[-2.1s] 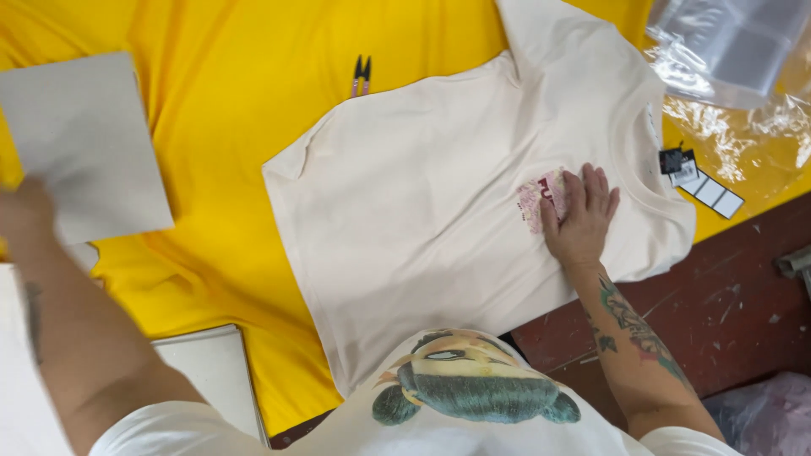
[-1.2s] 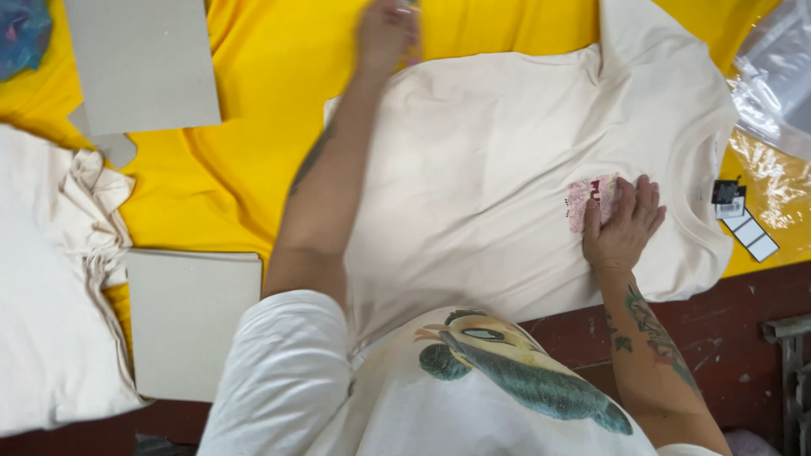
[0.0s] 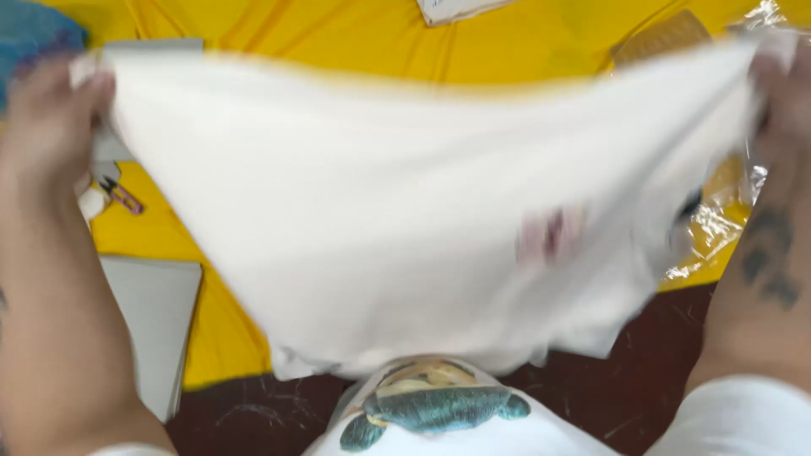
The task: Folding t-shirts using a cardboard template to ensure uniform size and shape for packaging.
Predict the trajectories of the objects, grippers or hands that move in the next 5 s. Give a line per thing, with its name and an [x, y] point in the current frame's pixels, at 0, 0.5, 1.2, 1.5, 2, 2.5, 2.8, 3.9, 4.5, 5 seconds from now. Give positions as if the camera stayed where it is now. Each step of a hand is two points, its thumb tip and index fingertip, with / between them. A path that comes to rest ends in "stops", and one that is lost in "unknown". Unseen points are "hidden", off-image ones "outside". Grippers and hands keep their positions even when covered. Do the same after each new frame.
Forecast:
cream t-shirt: [444, 215] [441, 95] [406, 228] [409, 245] [404, 229] [398, 221] [394, 218] [401, 204] stops
grey cardboard sheet: [152, 323] [152, 323] [152, 323] [152, 323] [152, 323] [152, 323] [152, 323] [152, 323] [128, 316] [387, 268]
left hand: [106, 69]/[101, 77] [74, 213]/[86, 232] [223, 378]/[232, 368] [238, 412]/[245, 400] [257, 358]/[246, 368] [243, 301]/[233, 301] [241, 220]/[228, 221] [196, 299]/[145, 282] [165, 312]/[175, 307] [428, 310]/[434, 293]
right hand: [764, 50]/[754, 60] [745, 153]/[744, 135] [612, 298]/[605, 302] [606, 318]/[596, 318] [610, 293]/[617, 295] [468, 237]/[482, 208] [465, 235]/[481, 204] [471, 232]/[488, 199] [471, 232]/[492, 200] [450, 267]/[449, 257]

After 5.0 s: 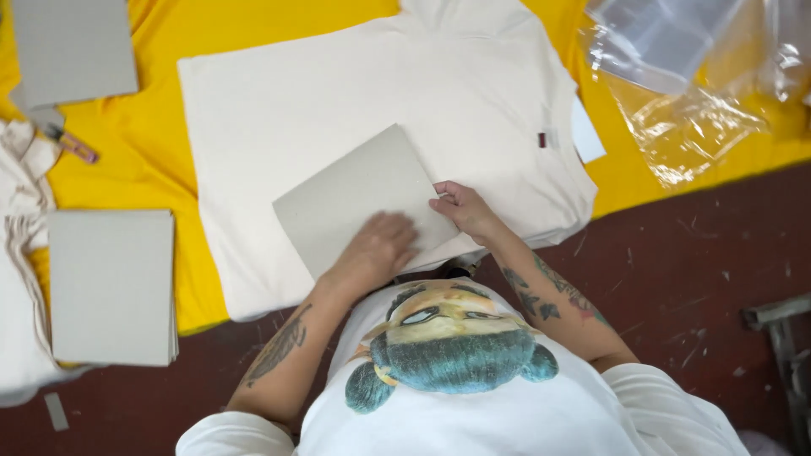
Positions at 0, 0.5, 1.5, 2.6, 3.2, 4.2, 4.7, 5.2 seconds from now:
cream t-shirt: [374, 114] [374, 114] [374, 114] [374, 114] [374, 114] [371, 151] stops
pink thread snips: [72, 143] [72, 143] [72, 143] [53, 139] [488, 151] [567, 195] [565, 197] [562, 191]
grey cardboard sheet: [365, 206] [496, 170] [514, 148] [499, 141] stops
left hand: [409, 246]/[414, 228] [486, 118]/[493, 104] [480, 85]/[485, 62] [78, 148]/[58, 147] [476, 160]/[482, 150] [561, 201]/[561, 190] stops
right hand: [431, 200]/[431, 190] [579, 182]/[575, 173] [598, 195]/[606, 191] [580, 183]/[582, 192] [581, 200]/[593, 190] [578, 208]/[592, 191] [579, 209]/[591, 199] [582, 207]/[593, 199]

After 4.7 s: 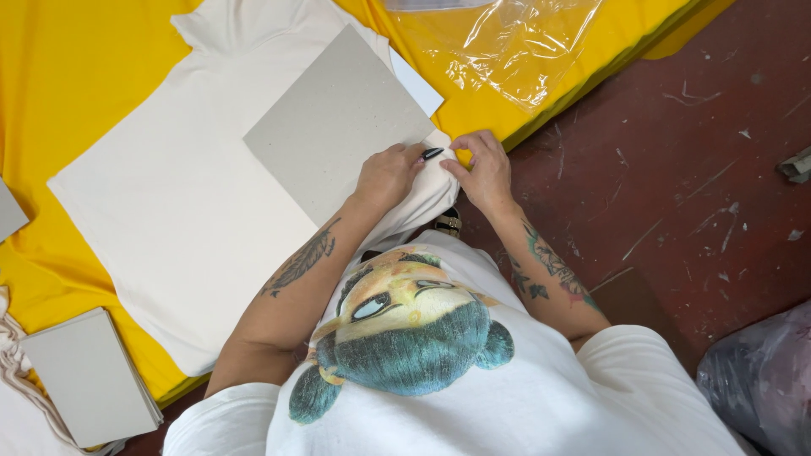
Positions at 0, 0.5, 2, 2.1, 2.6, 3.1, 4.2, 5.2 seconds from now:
cream t-shirt: [234, 184] [238, 181] [243, 169] stops
pink thread snips: [427, 155] [425, 148] [202, 211] [192, 221] [84, 167] [114, 28] [132, 29] [90, 43]
grey cardboard sheet: [338, 125] [338, 125] [338, 125] [323, 129] [354, 141] [317, 124] [291, 111] [286, 99]
left hand: [423, 161]/[423, 150] [422, 156]/[422, 144] [229, 216]/[226, 206] [219, 224]/[216, 215] [140, 172]/[133, 165] [157, 59]/[164, 49] [168, 52]/[167, 53] [306, 107]/[303, 68]
right hand: [446, 160]/[453, 145] [447, 159]/[454, 145] [387, 138]/[398, 111] [381, 141]/[400, 92] [430, 117]/[446, 112] [395, 101]/[413, 102] [392, 96]/[413, 100] [345, 137]/[359, 118]

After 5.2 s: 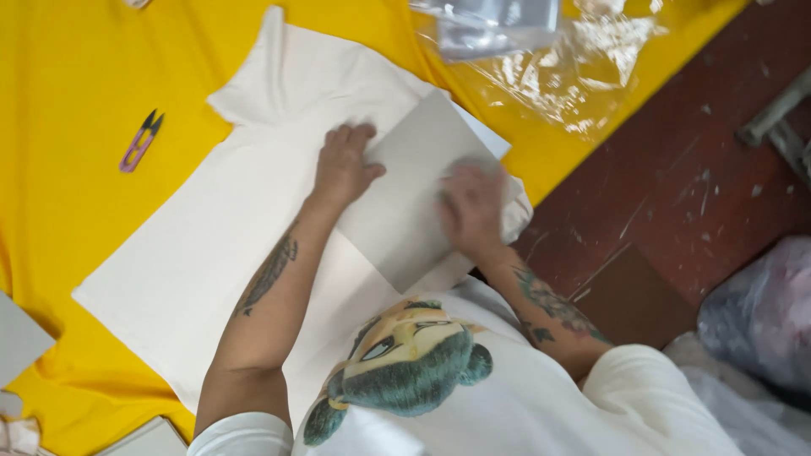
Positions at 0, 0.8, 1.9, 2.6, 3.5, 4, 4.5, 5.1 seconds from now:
cream t-shirt: [291, 215] [291, 215] [321, 287] [334, 288] [342, 283] stops
grey cardboard sheet: [416, 190] [430, 198] [459, 127] stops
left hand: [376, 171]/[369, 132] [387, 139]/[382, 137] [409, 292]/[407, 277] [178, 412]/[172, 401] [212, 431]/[199, 433] [210, 410]/[205, 415] [222, 399]/[215, 392] [416, 227]/[417, 240]
right hand: [438, 201]/[446, 180] [412, 212]/[416, 180] [413, 227]/[418, 188] [424, 213]/[422, 195] [436, 203]/[424, 189] [433, 200]/[433, 187] [444, 192]/[451, 178] [447, 232]/[460, 211]

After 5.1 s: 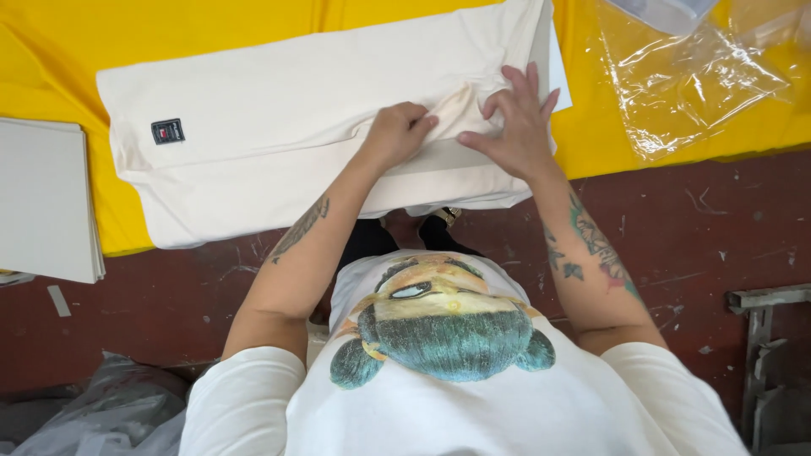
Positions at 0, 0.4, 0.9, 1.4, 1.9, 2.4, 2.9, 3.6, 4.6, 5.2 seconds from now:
cream t-shirt: [329, 127] [329, 125] [328, 123] [321, 120] [327, 137] [328, 137] [340, 138] [329, 123] [293, 113] [273, 110]
left hand: [434, 119]/[425, 135] [392, 155]/[406, 144] [356, 151]/[358, 153] [349, 140]/[353, 145] [448, 177]/[448, 162] [423, 246]/[413, 224] [417, 219]/[409, 216] [429, 83]/[448, 84] [90, 131]/[92, 138] [104, 167]/[102, 166]
right hand: [460, 136]/[486, 125] [461, 136]/[471, 124] [475, 139]/[470, 135] [472, 167]/[480, 153] [482, 121]/[492, 87] [483, 117]/[507, 95] [516, 84]/[514, 84] [508, 88]/[509, 102] [495, 78]/[515, 90] [491, 72]/[509, 79]

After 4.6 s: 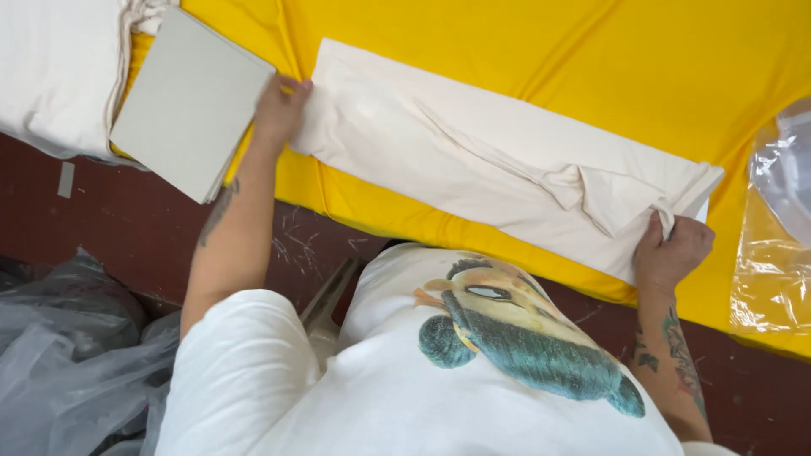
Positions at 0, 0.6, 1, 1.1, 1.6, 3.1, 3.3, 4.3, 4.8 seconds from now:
left hand: [308, 86]/[298, 90] [292, 117]/[289, 115] [351, 104]/[355, 93] [287, 90]/[290, 84] [556, 157]/[562, 146] [544, 153]/[548, 150] [541, 149]/[543, 142] [529, 153]/[527, 137] [525, 156]/[521, 142]
right hand: [661, 209]/[671, 225] [661, 203]/[672, 215] [660, 204]/[667, 222] [660, 207]/[668, 223] [660, 213]/[673, 221] [637, 176]/[640, 171] [640, 184]/[651, 169] [666, 205]/[656, 193] [574, 185]/[571, 182]

